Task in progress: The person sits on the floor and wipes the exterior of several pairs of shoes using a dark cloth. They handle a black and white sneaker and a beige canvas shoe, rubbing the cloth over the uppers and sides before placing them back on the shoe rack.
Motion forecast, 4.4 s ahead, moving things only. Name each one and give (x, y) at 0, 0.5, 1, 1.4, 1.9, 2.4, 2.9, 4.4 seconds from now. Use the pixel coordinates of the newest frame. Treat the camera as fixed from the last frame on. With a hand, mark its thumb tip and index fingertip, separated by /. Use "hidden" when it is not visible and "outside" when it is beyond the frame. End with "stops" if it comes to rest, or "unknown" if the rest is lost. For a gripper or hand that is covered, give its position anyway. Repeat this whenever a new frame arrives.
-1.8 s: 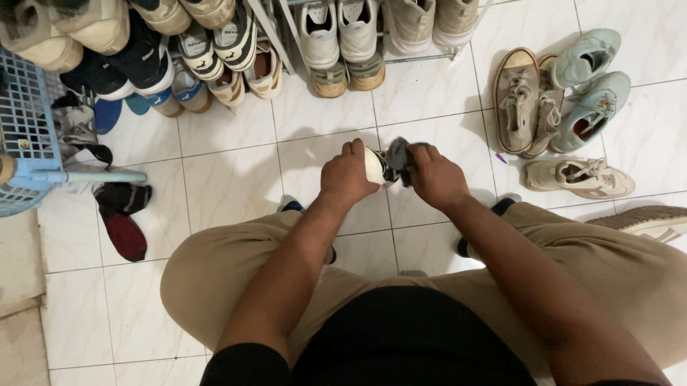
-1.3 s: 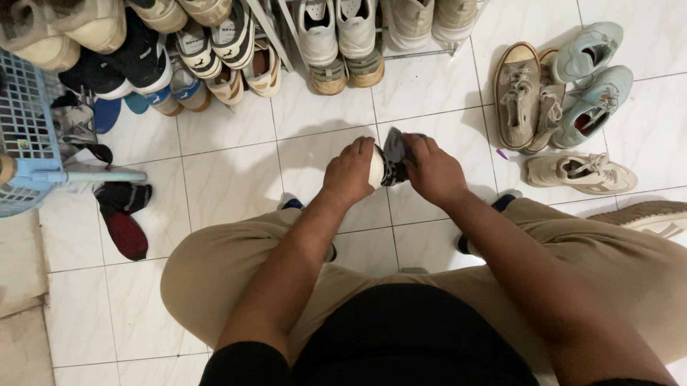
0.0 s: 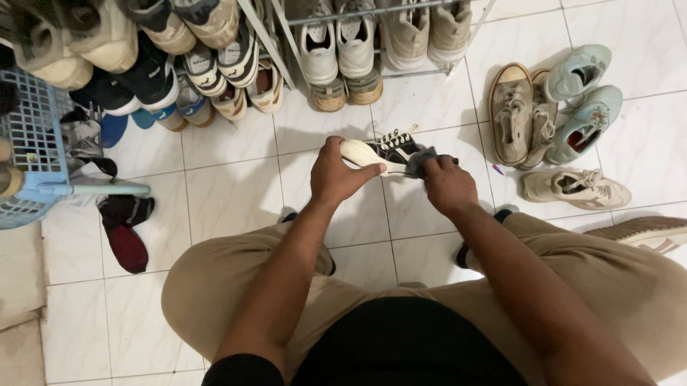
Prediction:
black and white sneaker: (384, 157) (390, 144) (385, 136) (381, 138) (378, 140) (381, 138) (383, 132) (390, 135)
dark grey cloth: (423, 162) (449, 140) (448, 131) (411, 137) (405, 145) (415, 145) (434, 122) (491, 157)
left hand: (383, 170)/(344, 142) (378, 158)/(339, 138) (369, 154)/(332, 134) (372, 158)/(335, 133) (374, 163)/(332, 130) (375, 164)/(330, 130) (371, 162)/(324, 120) (338, 160)/(312, 99)
right hand: (427, 177)/(427, 162) (453, 155)/(452, 137) (451, 148)/(451, 131) (417, 165)/(415, 145) (412, 177)/(409, 153) (420, 178)/(418, 154) (439, 154)/(438, 129) (504, 163)/(479, 135)

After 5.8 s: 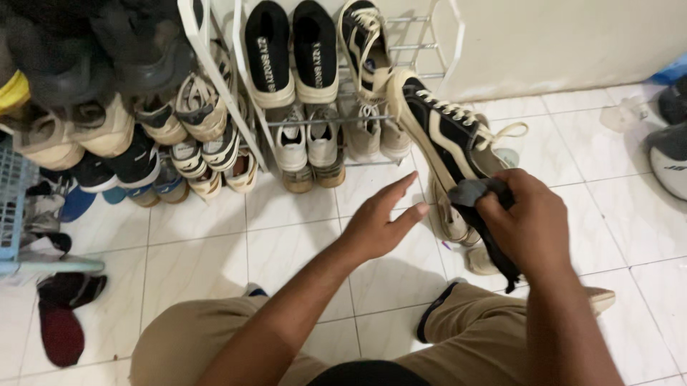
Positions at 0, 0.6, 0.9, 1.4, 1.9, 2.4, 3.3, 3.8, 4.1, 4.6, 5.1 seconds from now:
black and white sneaker: (451, 134) (459, 101) (430, 68) (418, 37) (412, 33) (411, 60) stops
dark grey cloth: (480, 202) (472, 170) (423, 127) (401, 92) (399, 98) (416, 145) (450, 186) (464, 177) (445, 179) (456, 169) (479, 177)
left hand: (424, 211)/(415, 172) (439, 150)/(432, 137) (395, 102)/(410, 108) (384, 93)/(402, 101) (384, 102)/(393, 104) (401, 128)/(400, 127) (451, 172)/(449, 162) (431, 149)/(415, 158) (442, 143)/(432, 165) (445, 172)/(459, 163) (466, 192)/(462, 171)
right hand: (487, 197)/(498, 180) (478, 169)/(493, 160) (434, 130)/(449, 119) (410, 90)/(421, 87) (407, 100)/(418, 76) (424, 159)/(428, 125) (474, 181)/(469, 159) (516, 172)/(506, 156) (472, 182)/(463, 162) (481, 178)/(497, 145) (502, 166)/(497, 159)

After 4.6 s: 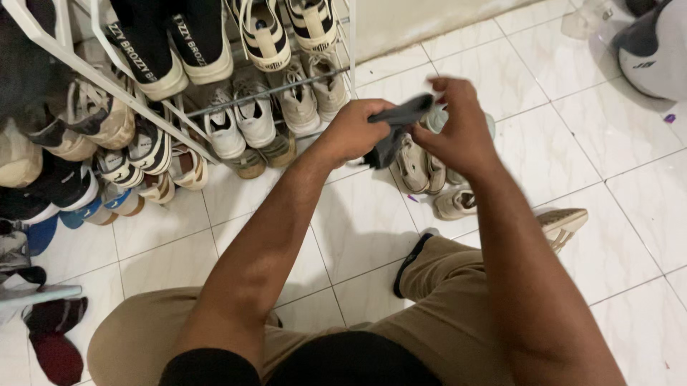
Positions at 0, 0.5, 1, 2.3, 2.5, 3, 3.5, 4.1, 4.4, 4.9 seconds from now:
dark grey cloth: (395, 127) (416, 130) (392, 133) (426, 138) (429, 124) (462, 106) (483, 111) (472, 116) (416, 131) (354, 182)
beige canvas high-top shoe: (411, 166) (411, 166) (411, 166) (411, 166) (411, 166) (411, 166) (411, 166) (400, 123) (370, 132) (268, 206)
left hand: (383, 131)/(399, 119) (405, 149)/(403, 127) (372, 129)/(383, 117) (400, 123)/(404, 125) (412, 118)/(419, 120) (444, 133)/(433, 129) (415, 184)/(391, 196) (382, 152)/(378, 149) (356, 145)/(353, 144) (293, 185)/(292, 185)
right hand: (419, 131)/(429, 92) (433, 113)/(429, 107) (428, 161)/(413, 141) (447, 132)/(426, 116) (447, 113)/(434, 89) (455, 118)/(466, 112) (467, 130)/(495, 116) (462, 136)/(485, 126) (422, 149)/(412, 121) (358, 200)/(357, 168)

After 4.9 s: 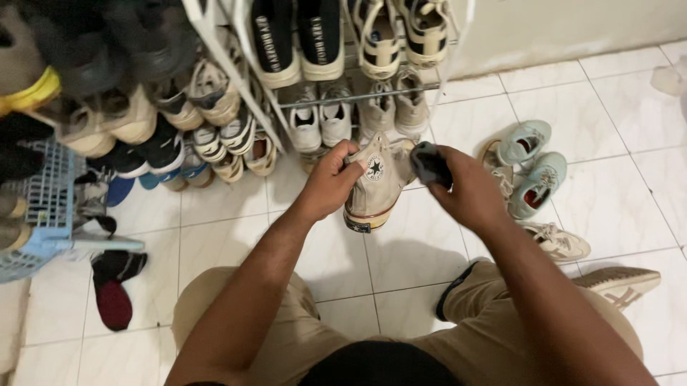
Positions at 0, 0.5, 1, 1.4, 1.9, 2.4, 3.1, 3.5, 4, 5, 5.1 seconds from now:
dark grey cloth: (430, 165) (393, 165) (402, 148) (400, 163) (386, 187) (388, 206) (388, 169) (393, 176) (401, 172) (400, 187) (394, 198)
beige canvas high-top shoe: (378, 184) (304, 196) (322, 149) (343, 168) (349, 152) (339, 137) (327, 142) (329, 143) (318, 125) (328, 159) (336, 168)
left hand: (366, 162)/(364, 162) (339, 176)/(337, 168) (326, 185)/(340, 173) (335, 192)/(348, 181) (340, 183)/(348, 170) (331, 167)/(336, 159) (333, 167)/(328, 155) (323, 160)/(318, 149) (317, 159)/(311, 144) (333, 174)/(331, 159) (334, 175)/(333, 161)
right hand: (431, 184)/(436, 151) (395, 192)/(398, 159) (399, 165)/(409, 138) (396, 178)/(403, 155) (388, 202)/(394, 180) (391, 215)/(397, 197) (385, 189)/(395, 165) (393, 195)/(402, 168) (411, 192)/(407, 167) (403, 204)/(399, 159) (398, 209)/(387, 161)

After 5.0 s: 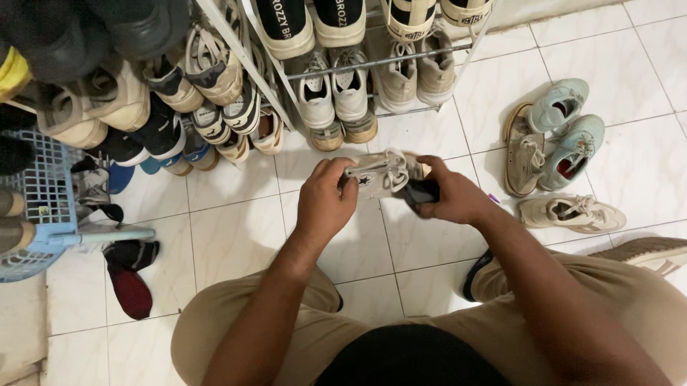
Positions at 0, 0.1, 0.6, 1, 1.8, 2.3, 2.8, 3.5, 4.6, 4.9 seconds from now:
dark grey cloth: (420, 193) (414, 204) (415, 203) (411, 202) (395, 197) (395, 204) (385, 193) (382, 176) (413, 172) (399, 197)
beige canvas high-top shoe: (380, 175) (377, 180) (381, 181) (384, 182) (373, 171) (363, 163) (371, 171) (375, 171) (378, 187) (375, 187)
left hand: (354, 180)/(353, 165) (356, 181)/(355, 166) (363, 188)/(365, 171) (372, 186)/(367, 165) (366, 177)/(367, 181) (364, 175)/(353, 172) (365, 175)/(353, 170) (367, 190)/(357, 176) (365, 196)/(359, 185) (365, 204)/(357, 190)
right hand: (424, 211)/(419, 163) (419, 216)/(406, 165) (411, 203)/(402, 176) (405, 186)/(403, 172) (392, 204)/(392, 186) (394, 204)/(392, 189) (395, 208)/(388, 187) (396, 198)/(389, 174) (421, 187)/(417, 170) (400, 199)/(405, 190)

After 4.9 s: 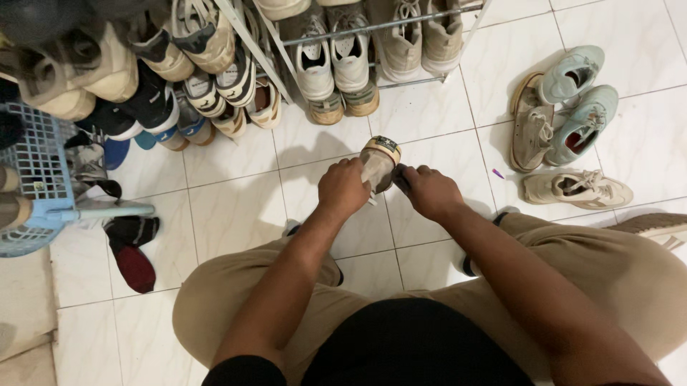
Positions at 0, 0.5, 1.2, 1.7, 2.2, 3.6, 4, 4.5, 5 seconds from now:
dark grey cloth: (401, 177) (400, 165) (390, 158) (385, 171) (397, 165) (425, 122) (463, 113) (428, 121) (422, 125)
beige canvas high-top shoe: (378, 166) (370, 164) (373, 174) (368, 176) (362, 179) (374, 155) (378, 148) (377, 157) (374, 154)
left hand: (367, 183)/(359, 170) (374, 184)/(357, 168) (381, 194)/(364, 180) (371, 182)/(354, 151) (358, 171)/(340, 144) (351, 144)/(330, 127) (342, 140)/(322, 124) (354, 148)/(334, 133) (346, 145)/(326, 133)
right hand: (403, 179)/(408, 169) (401, 174)/(409, 160) (396, 174)/(393, 143) (391, 187)/(386, 166) (402, 180)/(406, 161) (428, 141)/(435, 116) (458, 130)/(474, 113) (426, 141)/(436, 113) (430, 141)/(431, 116)

